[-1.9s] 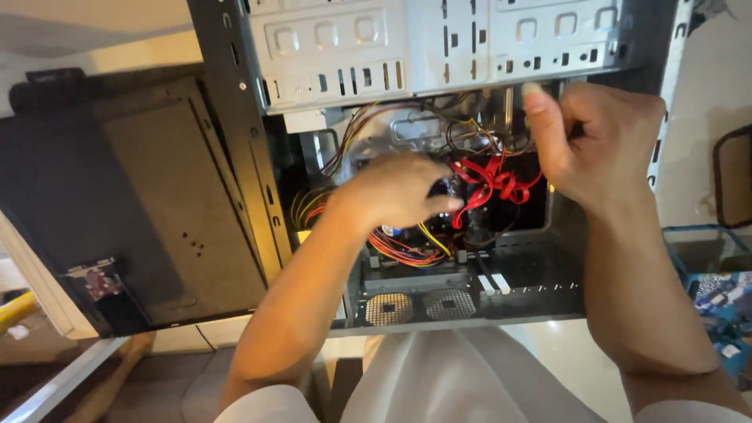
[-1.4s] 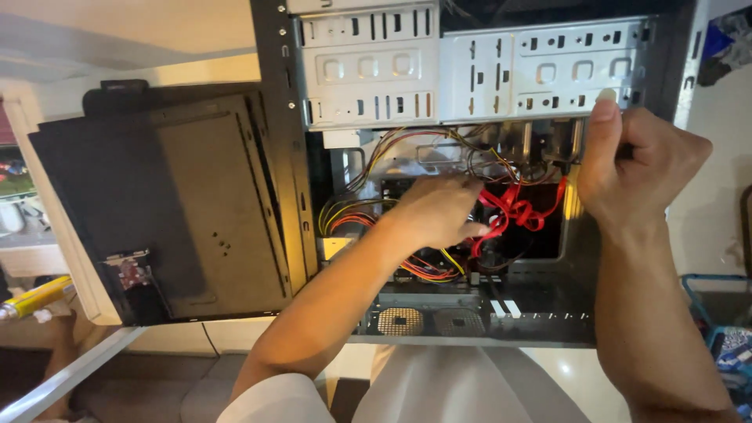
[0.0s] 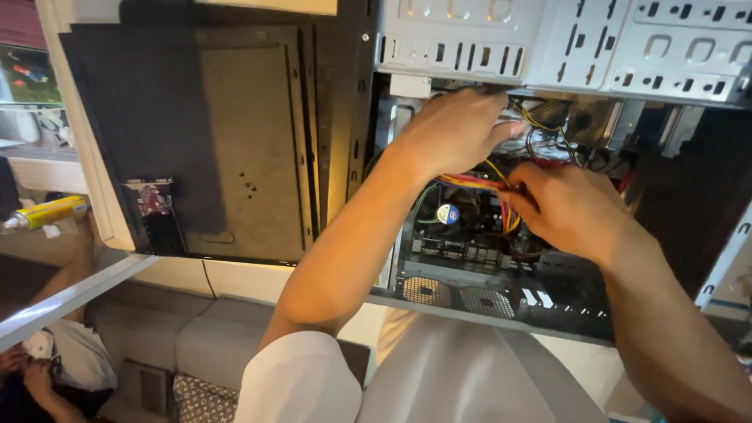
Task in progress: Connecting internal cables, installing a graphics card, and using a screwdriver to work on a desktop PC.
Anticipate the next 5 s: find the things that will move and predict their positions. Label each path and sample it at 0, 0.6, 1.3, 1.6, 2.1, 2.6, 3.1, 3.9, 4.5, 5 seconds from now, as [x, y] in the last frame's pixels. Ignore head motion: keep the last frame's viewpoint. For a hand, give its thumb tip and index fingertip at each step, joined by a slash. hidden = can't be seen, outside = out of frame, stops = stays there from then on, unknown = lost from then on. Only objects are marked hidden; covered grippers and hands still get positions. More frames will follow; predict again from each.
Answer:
red SATA cables: hidden [624, 186] [523, 207] [599, 198] stops
multicolored power cable bundle: [484, 184] [483, 180] [473, 207] stops
left hand: [520, 128]/[491, 126] [505, 140]/[494, 123] [521, 132]/[490, 131] [521, 132]/[489, 131] [522, 129]/[489, 131] [525, 128]/[495, 132] [524, 122]/[490, 130] [523, 121]/[488, 129] [511, 123]/[513, 110] [517, 136]/[518, 101]
right hand: [506, 198]/[520, 187] [504, 191]/[504, 186] [514, 196]/[528, 201] [502, 200]/[525, 187] [515, 201]/[526, 191] [515, 196]/[521, 184] [521, 200]/[524, 193] [511, 196]/[529, 192] [508, 200]/[514, 202] [515, 177]/[529, 172]

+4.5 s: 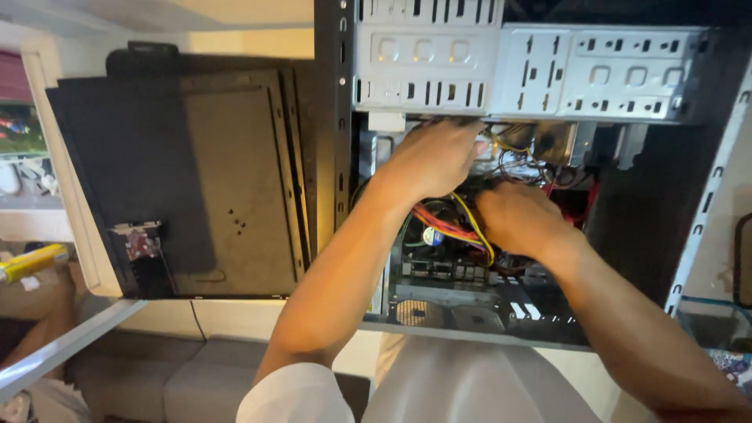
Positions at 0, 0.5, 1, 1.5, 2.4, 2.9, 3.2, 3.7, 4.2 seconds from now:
red SATA cables: [576, 214] [576, 214] [576, 214] [553, 213] [551, 224] [564, 197] [553, 195] [549, 192] [548, 207]
left hand: [480, 150]/[480, 138] [485, 161]/[484, 130] [492, 160]/[478, 145] [476, 150]/[468, 135] [484, 147]/[470, 144] [483, 146]/[468, 142] [486, 147]/[469, 141] [489, 150]/[468, 140] [492, 152]/[469, 142]
right hand: [486, 220]/[492, 221] [489, 198]/[501, 192] [579, 153]/[603, 187] [552, 186]/[564, 205] [523, 231]/[505, 212] [562, 217]/[552, 198] [539, 214]/[537, 206] [539, 216]/[544, 220] [512, 266]/[516, 261]

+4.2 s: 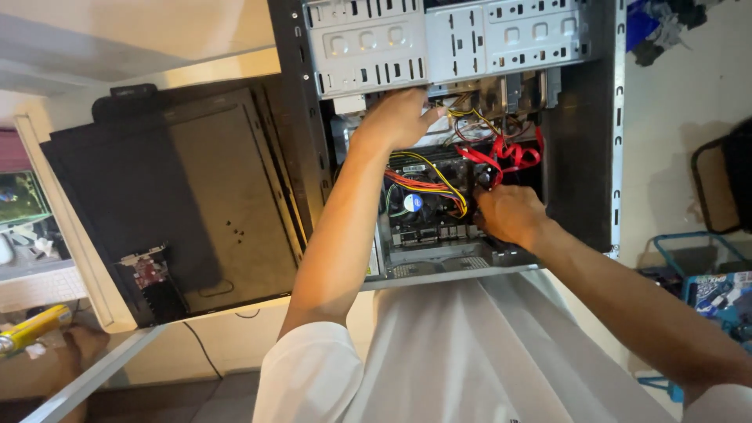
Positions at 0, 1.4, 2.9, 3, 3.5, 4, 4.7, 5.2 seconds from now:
left hand: [442, 113]/[423, 112] [440, 111]/[419, 120] [441, 109]/[422, 114] [438, 107]/[421, 111] [444, 119]/[426, 128] [307, 216]/[292, 181] [286, 263]/[268, 238] [180, 280]/[137, 288]
right hand: [485, 214]/[489, 211] [472, 192]/[471, 165] [469, 191]/[464, 171] [468, 194]/[456, 167] [473, 189]/[463, 167] [620, 201]/[637, 181] [621, 176]/[624, 173] unknown

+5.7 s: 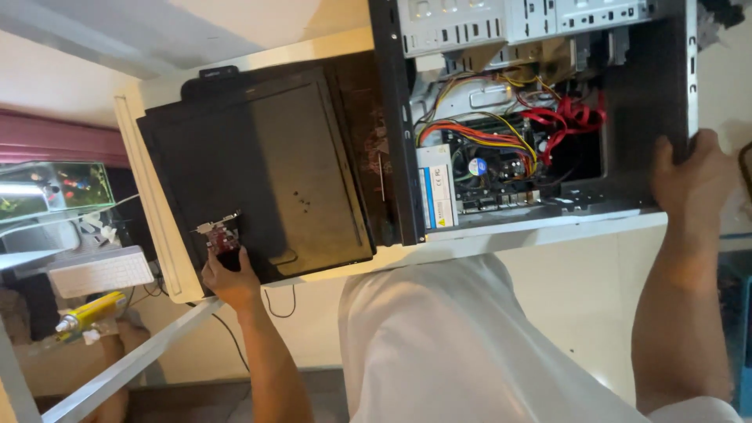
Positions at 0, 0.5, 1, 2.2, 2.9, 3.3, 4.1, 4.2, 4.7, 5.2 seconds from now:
red graphics card: [226, 246] [225, 228] [474, 163] [561, 170] [540, 168] [646, 161] [660, 120] [663, 132] [668, 145] [609, 142]
red SATA cables: [564, 119] [564, 119] [564, 119] [564, 119] [564, 119] [564, 119] [564, 119] [564, 119] [570, 111] [549, 91]
left hand: [239, 248]/[208, 251] [247, 230]/[222, 232] [476, 174]/[453, 142] [536, 211]/[507, 158] [522, 218]/[492, 206] [575, 281]/[572, 265] [586, 162]/[567, 140] [552, 159]/[535, 147] [529, 119]/[528, 124] [533, 86]/[543, 70]
right hand: [663, 138]/[686, 148] [659, 139]/[685, 148] [637, 160]/[640, 145] [571, 180]/[561, 184] [557, 182]/[547, 174] [655, 169]/[656, 159] [663, 131]/[672, 111] [665, 141]/[675, 123] [668, 152]/[673, 139] [610, 152]/[620, 144]

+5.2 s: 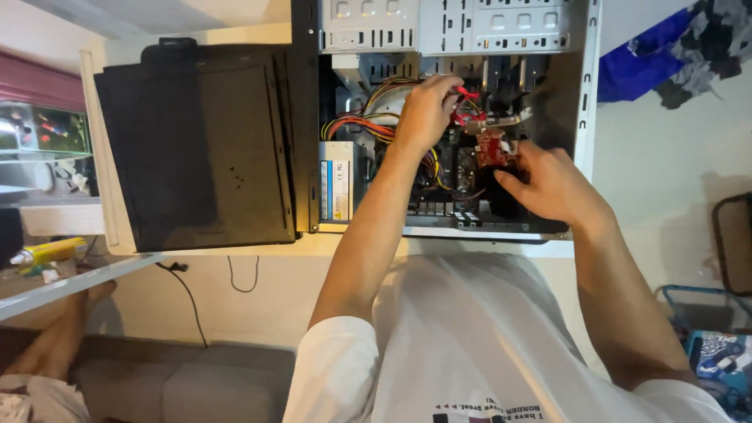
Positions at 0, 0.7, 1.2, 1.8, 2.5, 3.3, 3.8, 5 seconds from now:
red graphics card: [501, 165] [469, 164] [484, 161] [497, 157] [526, 169] [523, 166] [500, 182] [478, 171]
red SATA cables: [468, 108] [487, 120] [469, 111] [454, 138] stops
left hand: [455, 101]/[464, 87] [457, 116]/[468, 101] [450, 120]/[459, 89] [481, 198]/[485, 173] [477, 278]/[470, 246] [468, 262]/[467, 249] [463, 253]/[462, 243] [469, 255]/[463, 242]
right hand: [500, 175]/[514, 169] [465, 170]/[483, 166] [481, 169]/[492, 155] [525, 168]/[515, 148] [523, 142]/[524, 137] [498, 139]/[507, 144] [471, 155]/[499, 154] [473, 142]/[496, 121]

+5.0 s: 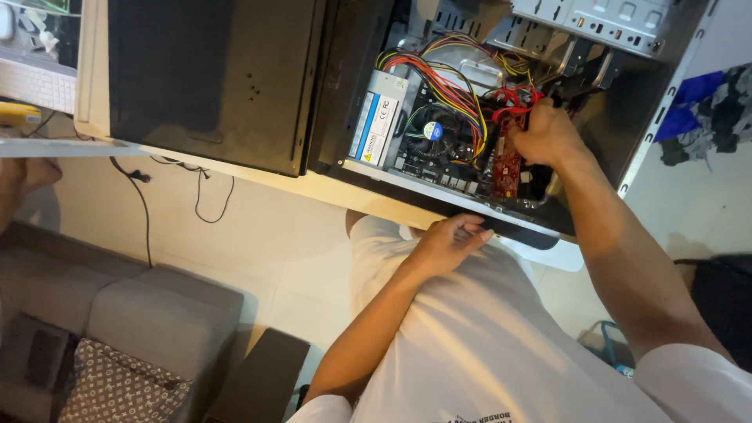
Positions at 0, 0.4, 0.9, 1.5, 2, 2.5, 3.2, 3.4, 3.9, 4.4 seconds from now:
red SATA cables: [515, 103] [515, 103] [520, 91] [523, 88] [531, 91] stops
left hand: [487, 237]/[480, 223] [492, 238]/[492, 221] [487, 115]/[489, 96] [501, 86]/[505, 77] [495, 84]/[510, 71] [488, 82]/[513, 66] [496, 77]/[517, 66] [494, 82]/[513, 65] [492, 81]/[515, 62] [498, 80]/[515, 70]
right hand: [517, 127]/[544, 113] [518, 126]/[552, 115] [525, 122]/[537, 121] [514, 127]/[540, 116] [506, 130]/[539, 117] [506, 133]/[528, 112] stops

